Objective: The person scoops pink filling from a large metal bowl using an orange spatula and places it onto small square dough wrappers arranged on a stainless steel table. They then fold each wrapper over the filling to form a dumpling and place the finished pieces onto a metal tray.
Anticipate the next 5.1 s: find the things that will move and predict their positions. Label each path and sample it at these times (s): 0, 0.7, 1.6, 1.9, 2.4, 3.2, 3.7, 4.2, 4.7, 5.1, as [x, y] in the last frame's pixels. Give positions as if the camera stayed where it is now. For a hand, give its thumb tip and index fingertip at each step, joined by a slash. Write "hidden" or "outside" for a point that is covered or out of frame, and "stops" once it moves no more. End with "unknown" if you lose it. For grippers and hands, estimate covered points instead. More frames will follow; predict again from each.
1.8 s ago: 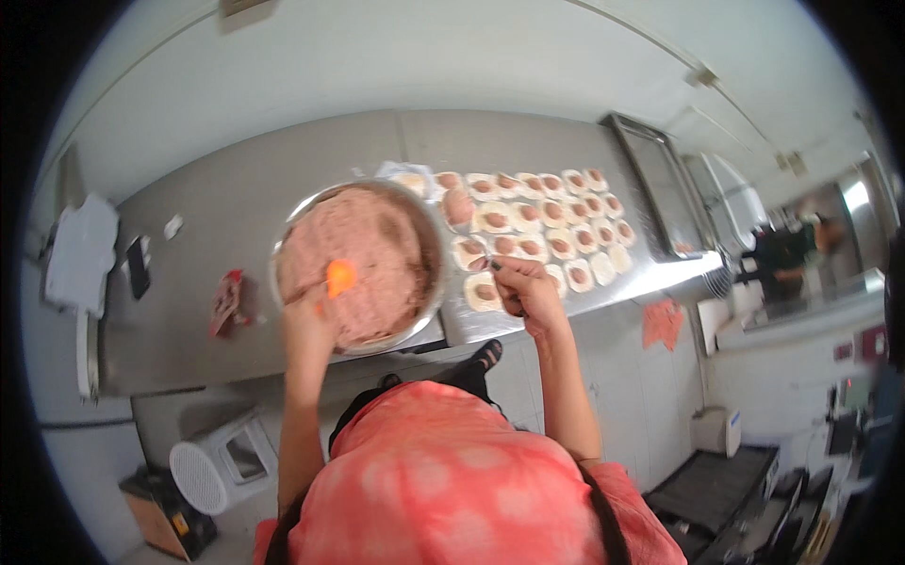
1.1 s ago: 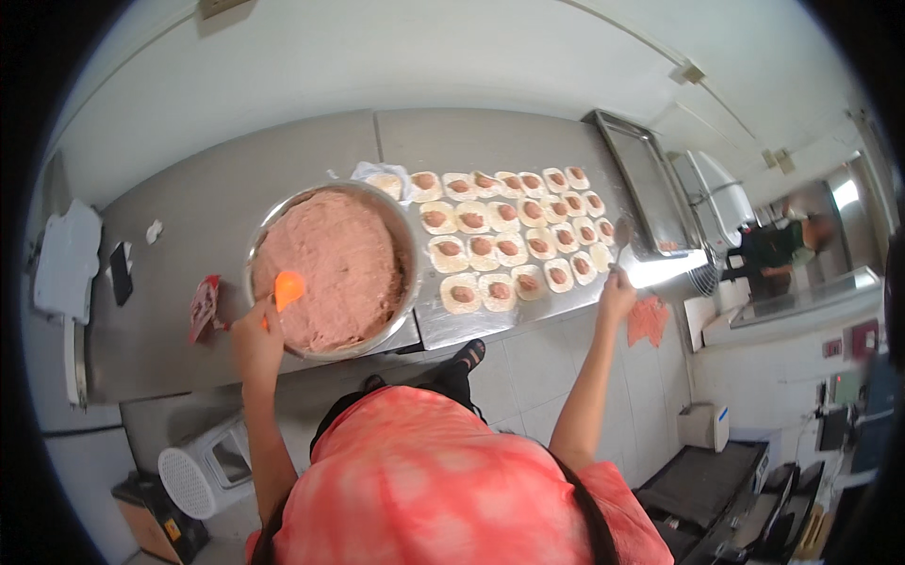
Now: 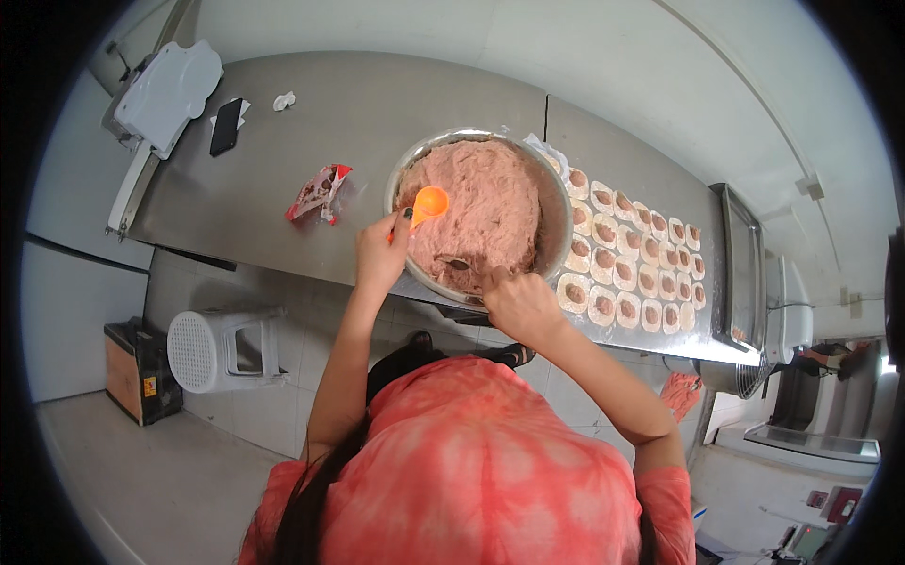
orange plastic scoop: [428, 203] [423, 201] [440, 214] [446, 211] [456, 217] [409, 209] [413, 208] [431, 208] [440, 214] [443, 215]
metal spoon: [461, 266] [468, 283] [482, 216] [484, 206] [485, 197] [457, 266] [484, 230] [479, 205] [471, 203] [467, 205]
left hand: [407, 212]/[404, 228] [399, 214]/[403, 237] [420, 218]/[424, 241] [426, 215]/[433, 236] [433, 222]/[434, 245] [388, 219]/[393, 240] [393, 216]/[397, 237] [410, 212]/[413, 235] [419, 216]/[420, 241] [424, 214]/[425, 241]
right hand: [498, 297]/[496, 282] [503, 286]/[490, 283] [531, 275]/[521, 233] [531, 274]/[524, 226] [531, 264]/[523, 218] [498, 297]/[491, 277] [526, 271]/[513, 252] [527, 268]/[517, 224] [518, 269]/[510, 221] [512, 272]/[508, 225]

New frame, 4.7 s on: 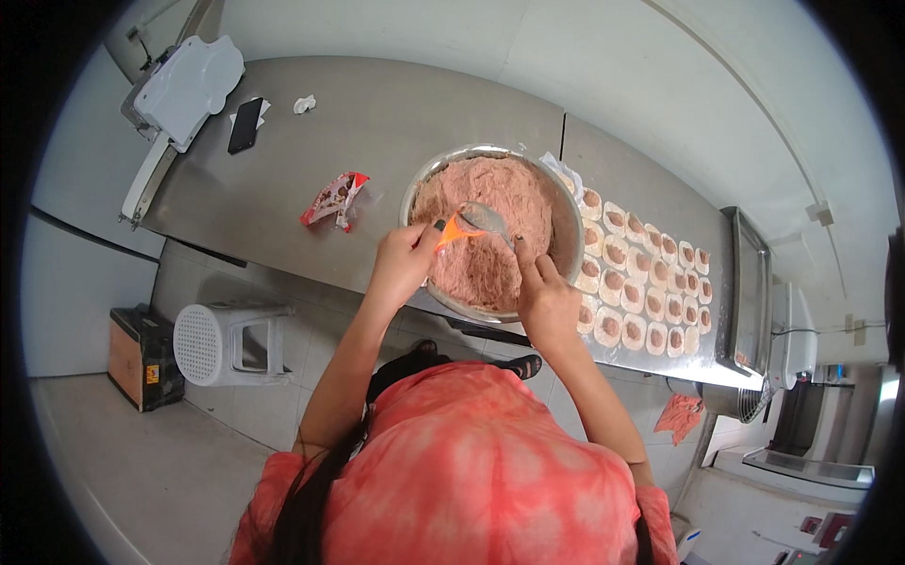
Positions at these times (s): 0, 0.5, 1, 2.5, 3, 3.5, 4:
metal spoon: [486, 220] [483, 223] [486, 223] [489, 214] [528, 210] [498, 222] [502, 218]
left hand: [435, 230]/[435, 255] [440, 229]/[440, 255] [432, 228]/[436, 257] [441, 216]/[442, 237] [441, 220]/[435, 239] [449, 223]/[442, 233] [456, 229]/[444, 236]
right hand: [529, 288]/[524, 241] [523, 290]/[521, 244] [519, 285]/[521, 242] [520, 276]/[522, 236] [550, 267]/[549, 235] [532, 286]/[532, 248] [536, 276]/[537, 244]

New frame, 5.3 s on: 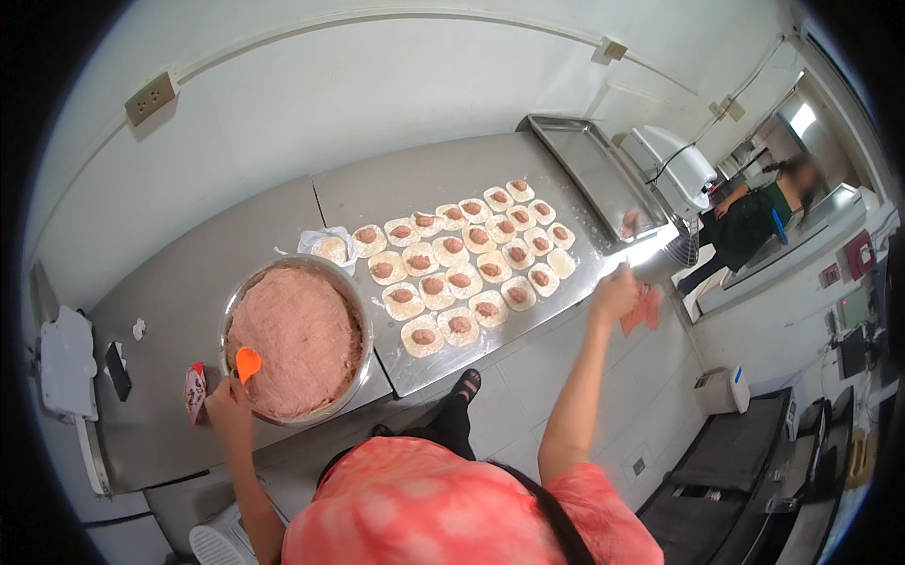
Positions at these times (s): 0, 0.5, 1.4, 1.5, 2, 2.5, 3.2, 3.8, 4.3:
orange plastic scoop: [247, 363] [258, 373] [275, 395] stops
metal spoon: [628, 240] [543, 219] [344, 393] [344, 393] [344, 393] [344, 393] hidden hidden hidden
dumpling wrapper with pink filling: [561, 263] [561, 263] [561, 263] [561, 263] [539, 268] [559, 282] [549, 293] [556, 286] [559, 281]
left hand: [234, 375]/[236, 387] [244, 384]/[243, 395] [230, 385]/[228, 393] [227, 369]/[222, 371] [547, 315]/[537, 312] [555, 324]/[549, 320] [552, 301]/[546, 299] [556, 291]/[550, 285] [556, 284]/[549, 276]
right hand: [611, 274]/[617, 263] [554, 256]/[552, 251] [485, 295]/[479, 279] [545, 275]/[540, 263] [564, 267]/[561, 260] [575, 279]/[576, 277] [566, 283]/[564, 280] [572, 275]/[565, 270] [577, 268]/[569, 265]

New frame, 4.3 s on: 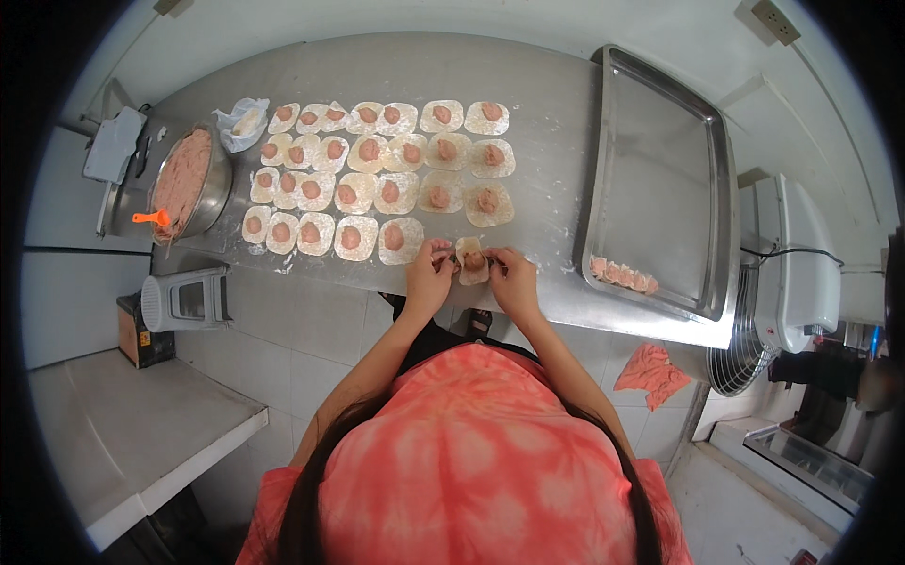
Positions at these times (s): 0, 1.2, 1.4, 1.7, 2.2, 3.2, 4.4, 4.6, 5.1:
dumpling wrapper with pink filling: [472, 261] [479, 269] [480, 275] [482, 274] [478, 274] [491, 278] stops
left hand: [449, 261]/[448, 244] [462, 273]/[463, 260] [461, 277]/[462, 270] [467, 278]/[468, 268] [477, 283]/[474, 264] [488, 283]/[485, 265] stops
right hand: [496, 262]/[489, 251] [501, 275]/[493, 257] [496, 278]/[491, 258] [492, 283]/[489, 257] [498, 280]/[489, 268] [504, 289]/[497, 267] [494, 282]/[494, 265] [499, 283]/[497, 264] [503, 290]/[497, 266]

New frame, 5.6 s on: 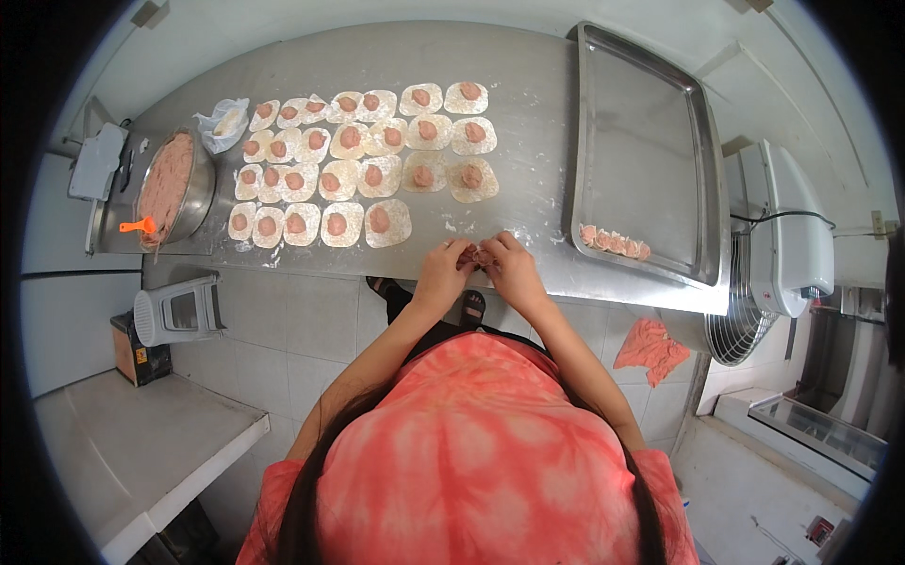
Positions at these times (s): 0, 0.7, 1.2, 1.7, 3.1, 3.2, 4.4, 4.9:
dumpling wrapper with pink filling: [477, 257] [659, 249] [652, 256] [643, 254] [653, 256] stops
dumpling wrapper with pink filling: [385, 222] [385, 222] [385, 222] [385, 222] [421, 235] [423, 234] [466, 253] [479, 254]
left hand: [472, 262]/[471, 248] [356, 262]/[354, 255] [360, 261]/[355, 250] [363, 258]/[354, 250] [404, 250]/[405, 228] [408, 247]/[408, 226] [455, 265]/[452, 244] [471, 262]/[463, 245]
right hand: [489, 261]/[482, 246] [658, 251]/[661, 240] [659, 259]/[650, 245] [659, 258]/[652, 245] [444, 234]/[440, 219] [445, 234]/[441, 218] [479, 260]/[473, 238] [491, 254]/[486, 236]

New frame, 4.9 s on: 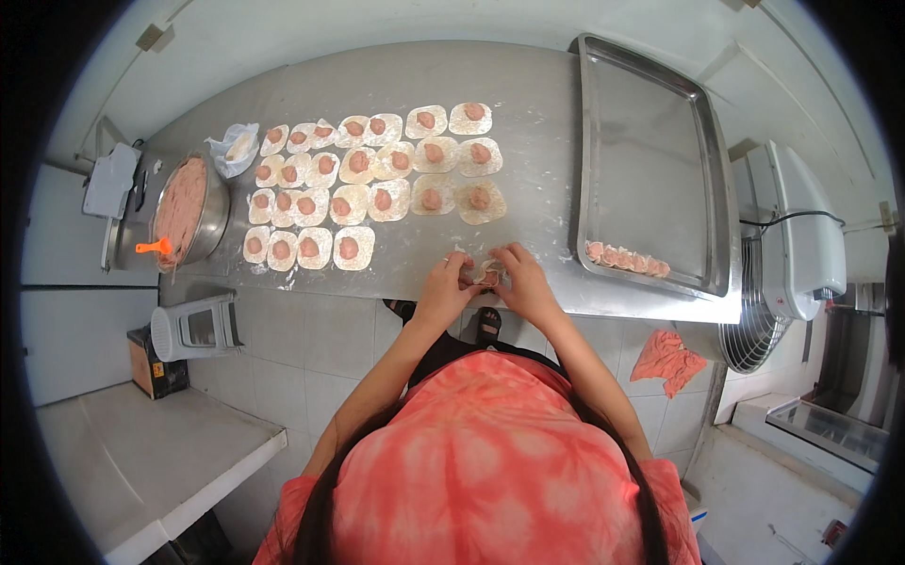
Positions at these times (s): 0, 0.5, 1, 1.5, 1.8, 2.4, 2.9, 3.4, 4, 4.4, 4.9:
dumpling wrapper with pink filling: [488, 275] [482, 268] [482, 265] [478, 266] [480, 266] [481, 265] [479, 268] [681, 264] [666, 270] stops
left hand: [481, 283]/[473, 266] [483, 279]/[475, 263] [471, 274]/[470, 257] [472, 276]/[471, 258] [472, 277]/[472, 259] [473, 276]/[472, 260] [429, 272]/[422, 260] [336, 275]/[326, 274] [340, 270]/[329, 271] stops
right hand: [500, 274]/[494, 257] [498, 272]/[490, 254] [495, 271]/[490, 254] [493, 272]/[483, 251] [492, 276]/[483, 253] [495, 270]/[483, 253] [494, 276]/[478, 263] [684, 274]/[680, 254] [673, 275]/[664, 262] [670, 285]/[668, 260] [678, 284]/[670, 261]

